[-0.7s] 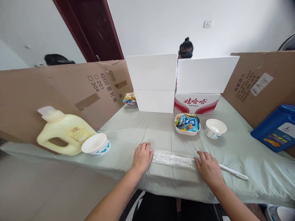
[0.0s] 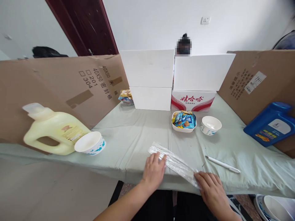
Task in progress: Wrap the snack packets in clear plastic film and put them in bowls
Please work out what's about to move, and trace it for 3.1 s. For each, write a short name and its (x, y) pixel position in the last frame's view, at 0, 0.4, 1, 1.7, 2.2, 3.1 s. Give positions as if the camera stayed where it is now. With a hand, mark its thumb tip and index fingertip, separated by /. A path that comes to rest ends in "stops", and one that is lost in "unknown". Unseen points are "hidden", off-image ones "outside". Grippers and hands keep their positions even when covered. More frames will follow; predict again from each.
clear plastic film: (175, 164) (181, 182) (175, 163) (179, 165) (180, 161) (176, 151)
left hand: (163, 164)/(166, 155) (176, 189)/(185, 188) (174, 186)/(180, 170) (175, 168)/(175, 164) (177, 164)/(180, 162) (176, 157)/(177, 156)
right hand: (203, 183)/(194, 174) (200, 212)/(195, 214) (177, 150)/(176, 150) (184, 148)/(184, 149) (183, 178)/(174, 172) (180, 149)/(181, 149)

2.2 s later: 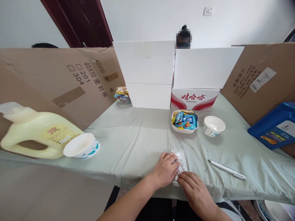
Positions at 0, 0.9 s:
clear plastic film: (180, 166) (176, 154)
left hand: (177, 169)/(180, 166) (176, 161)/(177, 160)
right hand: (184, 185)/(174, 179) (180, 151)/(181, 152)

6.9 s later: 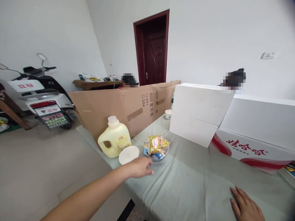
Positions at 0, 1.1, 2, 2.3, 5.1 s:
clear plastic bowl: (157, 155) (163, 164) (175, 145) (185, 145) (232, 165)
bunch of film-wrapped snack packets: (156, 147) (162, 155) (161, 166) (164, 164) (178, 164)
left hand: (153, 169)/(152, 164) (163, 149)/(161, 150) (158, 162)/(154, 158) (162, 162)/(155, 154) (180, 181)/(178, 174)
right hand: (231, 202)/(231, 190) (170, 156)/(169, 156) (175, 159)/(173, 159) (186, 157)/(186, 158) outside

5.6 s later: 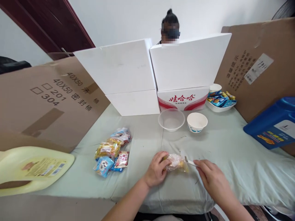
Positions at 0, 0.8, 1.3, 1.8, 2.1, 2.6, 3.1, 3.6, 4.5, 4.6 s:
clear plastic film: (177, 163) (176, 164) (181, 166) (176, 151) (172, 156) (180, 167) (172, 160) (177, 160) (169, 162) (172, 173)
yellow snack packet: (175, 163) (174, 164) (175, 161) (175, 154) (175, 155) (177, 156) (167, 122) (172, 121) stops
white pen-shaped cutter: (192, 163) (226, 170) stops
left hand: (163, 168)/(171, 163) (166, 162)/(165, 164) (171, 194)/(175, 194) (165, 157)/(167, 147) (158, 152)/(160, 151) (174, 162)/(178, 153) (169, 127)/(166, 119) (175, 162)/(176, 153) (153, 168)/(153, 154) (155, 186)/(159, 165)
right hand: (198, 168)/(193, 163) (186, 173)/(187, 154) (193, 172)/(191, 171) (188, 157)/(183, 149) (186, 157)/(185, 156) (187, 161)/(183, 159) (189, 158)/(183, 152) (189, 158)/(184, 153) (186, 168)/(186, 154) (189, 197)/(183, 169)

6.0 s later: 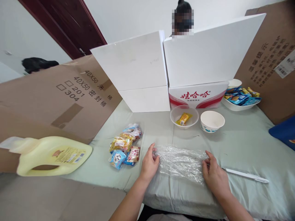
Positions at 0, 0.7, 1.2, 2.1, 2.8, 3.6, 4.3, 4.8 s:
clear plastic film: (180, 163) (181, 162) (184, 164) (181, 166) (184, 162) (184, 159) (191, 178) (197, 176)
left hand: (157, 156)/(154, 144) (158, 148)/(158, 151) (184, 177)/(187, 158) (164, 186)/(165, 162) (156, 159)/(159, 159) (181, 164)/(181, 151) (185, 178)/(187, 170) (192, 206)/(196, 178)
right hand: (205, 162)/(206, 152) (204, 160)/(207, 152) (207, 159)/(206, 154) (198, 181)/(197, 160) (211, 173)/(208, 171) (184, 170)/(184, 153) (217, 206)/(209, 190) (204, 172)/(198, 168)

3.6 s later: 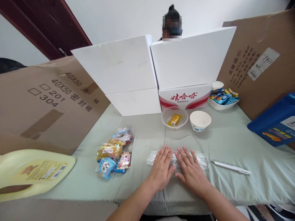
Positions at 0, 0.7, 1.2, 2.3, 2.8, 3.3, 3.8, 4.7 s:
clear plastic film: (176, 160) (184, 177) (188, 174) (187, 167) (187, 168) (183, 165) (181, 161) (191, 141)
left hand: (173, 165)/(173, 151) (178, 179)/(180, 170) (185, 205)/(188, 176) (180, 166)/(181, 165) (181, 166)/(185, 162) (178, 170)/(185, 155) (178, 163)/(182, 159) (173, 159)/(177, 155)
right hand: (176, 170)/(175, 154) (208, 201)/(201, 187) (195, 170)/(189, 166) (192, 149)/(191, 145) (195, 201)/(187, 188) (189, 174)/(185, 176) (183, 154)/(184, 157) (198, 144)/(190, 143)

